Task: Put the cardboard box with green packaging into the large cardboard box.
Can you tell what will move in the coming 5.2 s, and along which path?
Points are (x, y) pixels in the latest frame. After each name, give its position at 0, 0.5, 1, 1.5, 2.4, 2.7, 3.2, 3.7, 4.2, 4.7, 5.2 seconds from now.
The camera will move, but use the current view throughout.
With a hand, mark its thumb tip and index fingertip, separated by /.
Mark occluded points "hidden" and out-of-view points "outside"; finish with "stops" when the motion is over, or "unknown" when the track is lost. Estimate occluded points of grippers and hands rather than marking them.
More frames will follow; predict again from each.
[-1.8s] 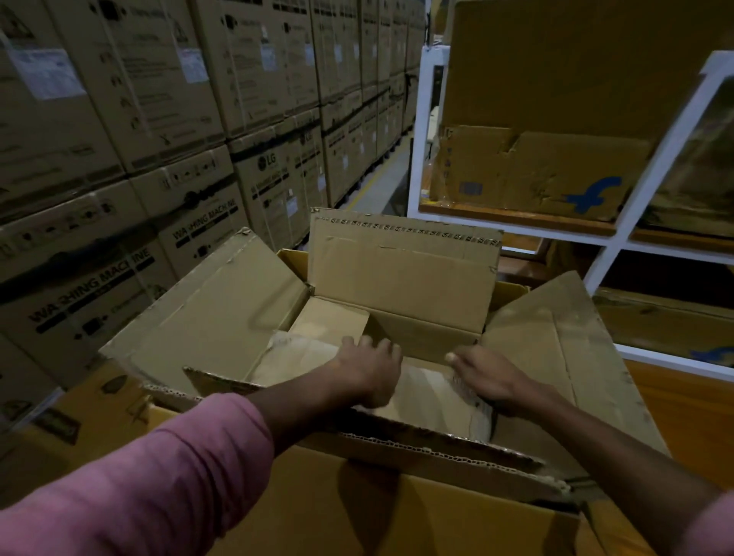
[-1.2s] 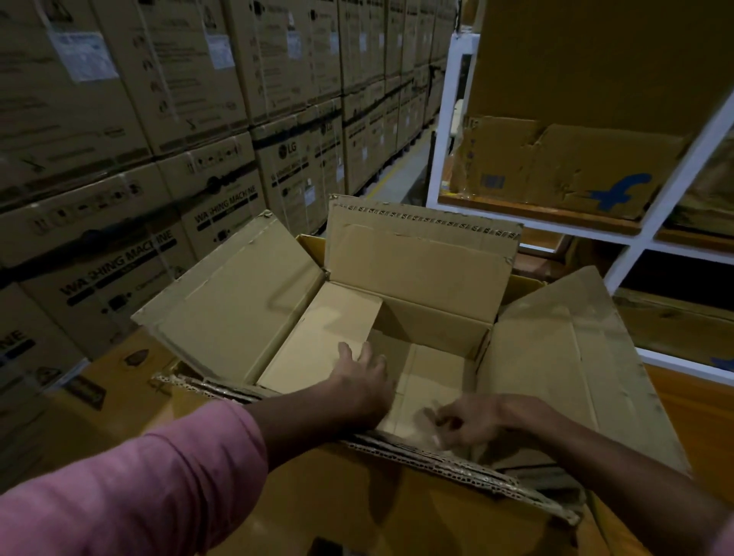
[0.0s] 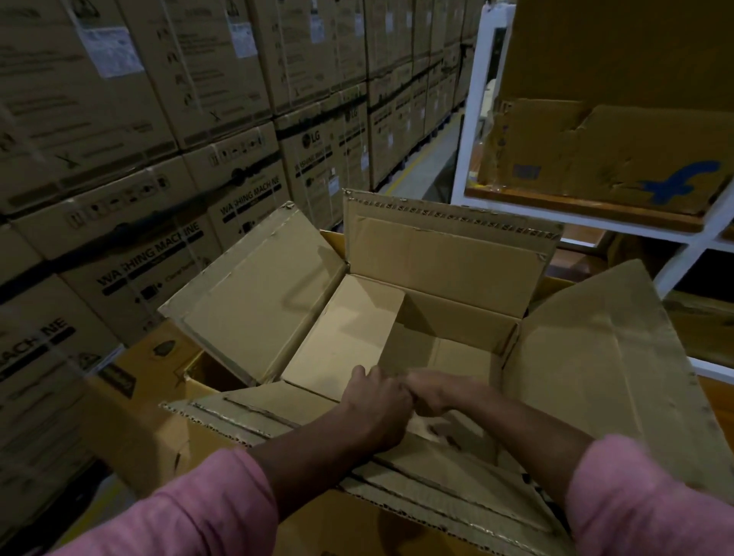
brown open cardboard box: (419, 361) (415, 363) (411, 367) (411, 367) (407, 359) (410, 358) (407, 341) stops
left hand: (400, 412)/(396, 395) (361, 382)/(360, 340) (344, 335)/(300, 313) (331, 359)/(300, 327) (362, 335)/(326, 308) (392, 321)/(362, 301) (488, 322)/(467, 273) outside outside outside outside
right hand: (407, 409)/(399, 399) (360, 372)/(339, 313) (356, 355)/(358, 316) (418, 312)/(430, 275) (423, 308)/(427, 269) (427, 299)/(432, 263) (486, 302)/(497, 251) outside outside outside unknown

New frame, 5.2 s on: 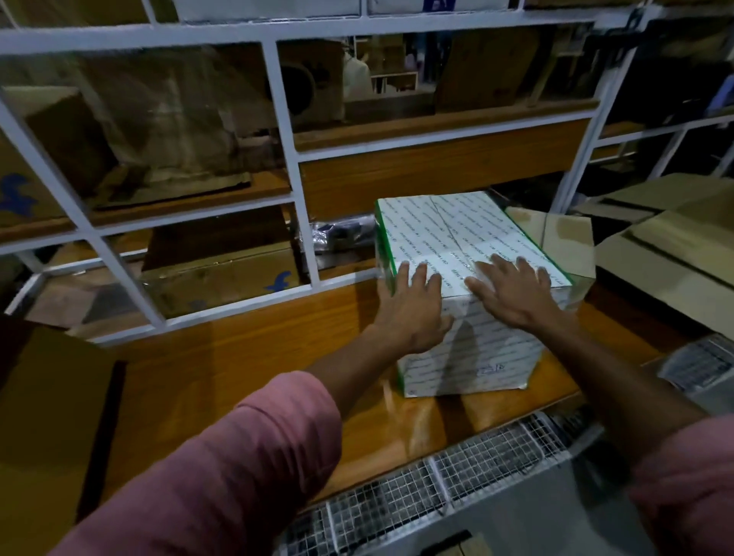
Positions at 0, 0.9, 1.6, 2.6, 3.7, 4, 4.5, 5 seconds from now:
green and white tape carton: (470, 287) (396, 318) (235, 374) (257, 331) (205, 428) (238, 419) (240, 378) (230, 374)
left hand: (453, 313)/(435, 269) (378, 308)/(357, 294) (174, 352)/(158, 326) (196, 296)/(167, 282) (94, 401)/(97, 392) (140, 396)/(106, 378) (152, 343)/(112, 326) (130, 378)/(49, 345)
right hand: (469, 277)/(480, 263) (400, 286)/(398, 282) (211, 344)/(224, 337) (279, 269)/(304, 248) (285, 348)/(317, 322) (287, 345)/(311, 330) (285, 303)/(309, 274) (302, 322)/(336, 283)

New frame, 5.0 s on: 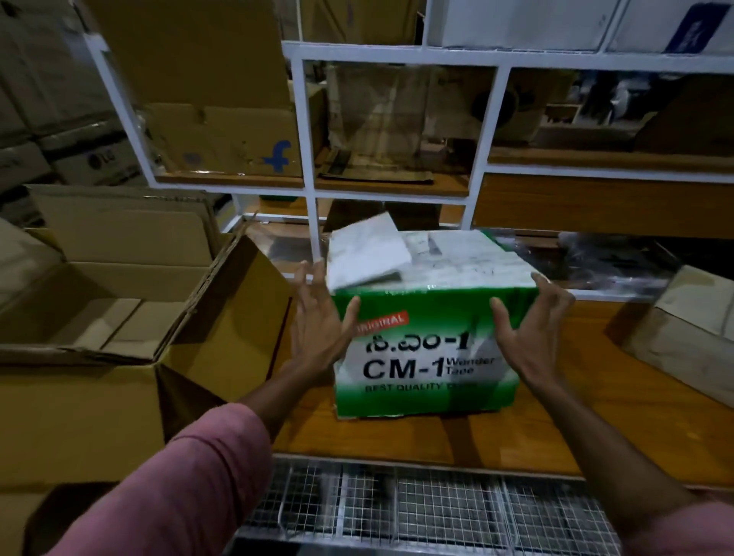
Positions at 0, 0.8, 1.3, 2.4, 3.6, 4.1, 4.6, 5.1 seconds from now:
green and white tape carton: (427, 321) (429, 336) (417, 316) (380, 320) (157, 73) outside outside (25, 276)
left hand: (360, 298)/(323, 258) (400, 310)/(378, 291) (375, 286)/(354, 263) (339, 287)/(324, 263) outside outside outside outside
right hand: (493, 301)/(528, 278) (458, 317)/(469, 306) (467, 286)/(481, 271) (438, 296)/(462, 282) (267, 45)/outside outside/(24, 32) outside/(46, 175) (58, 254)/(102, 240)

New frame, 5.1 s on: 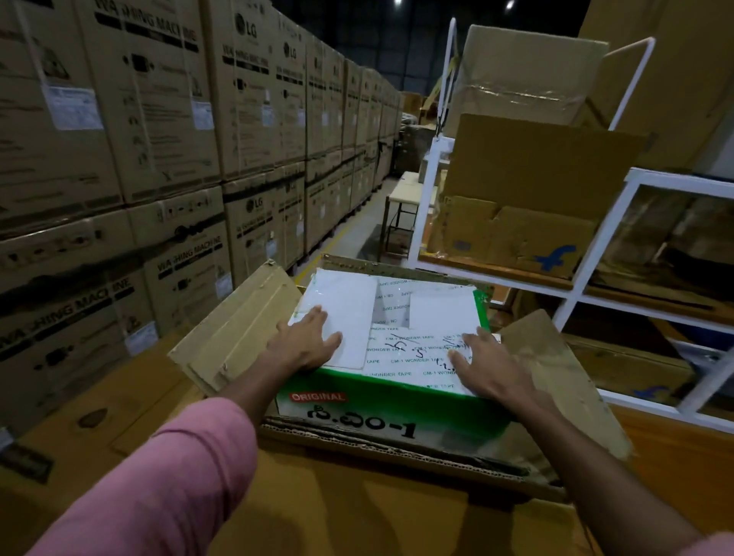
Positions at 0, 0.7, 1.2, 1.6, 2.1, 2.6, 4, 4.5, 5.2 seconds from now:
green and white tape carton: (396, 361) (392, 372) (374, 372) (367, 376) (382, 381) (401, 380) (393, 373) (378, 372) (362, 380)
left hand: (342, 332)/(323, 310) (351, 328)/(333, 306) (393, 341)/(384, 335) (373, 322)/(348, 301) (363, 328)/(324, 313) (402, 251)/(380, 269) (430, 357)/(423, 352) (424, 357)/(417, 354) (419, 333)/(407, 304)
right hand: (450, 349)/(464, 334) (455, 347)/(463, 341) (419, 349)/(411, 343) (416, 347)/(409, 338) (404, 341)/(407, 334) (439, 269)/(435, 271) (464, 366)/(480, 347) (445, 386)/(450, 381) (436, 310)/(445, 272)

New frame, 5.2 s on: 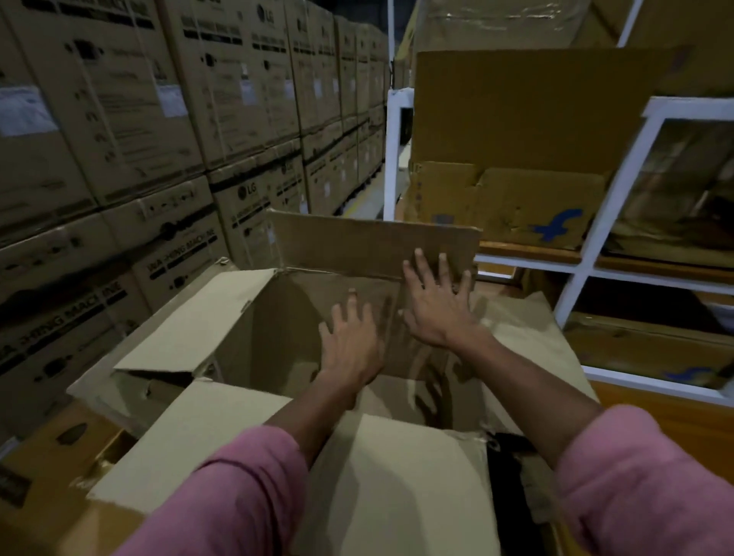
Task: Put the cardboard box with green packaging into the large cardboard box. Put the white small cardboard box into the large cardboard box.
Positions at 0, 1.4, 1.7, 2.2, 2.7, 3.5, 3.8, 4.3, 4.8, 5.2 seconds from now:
green and white tape carton: (356, 373) (340, 332) stops
left hand: (378, 337)/(366, 302) (582, 396)/(575, 342) outside outside outside outside outside outside outside outside
right hand: (398, 307)/(409, 259) (578, 363)/(592, 326) outside outside outside outside outside outside outside outside

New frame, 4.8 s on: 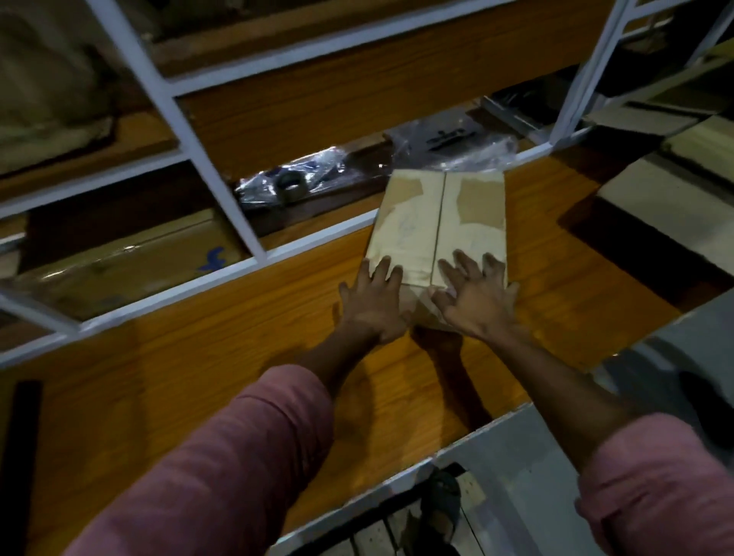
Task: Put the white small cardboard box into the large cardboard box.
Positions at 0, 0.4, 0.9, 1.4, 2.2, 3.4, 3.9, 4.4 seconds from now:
small whitish cardboard box: (439, 243) (302, 323) (284, 361) (265, 355) (255, 357) (236, 362) (238, 368) (245, 381)
left hand: (412, 310)/(397, 264) (234, 408)/(221, 368) (213, 420)/(192, 396) (202, 371)/(171, 361) (139, 474)/(64, 424) (152, 500)/(12, 458) (150, 463)/(128, 431) (141, 454)/(119, 445)
right hand: (429, 288)/(447, 262) (226, 411)/(254, 405) (257, 392)/(270, 373) (257, 342)/(274, 306) (267, 432)/(262, 365) (285, 436)/(286, 334) (239, 414)/(266, 366) (265, 393)/(285, 366)

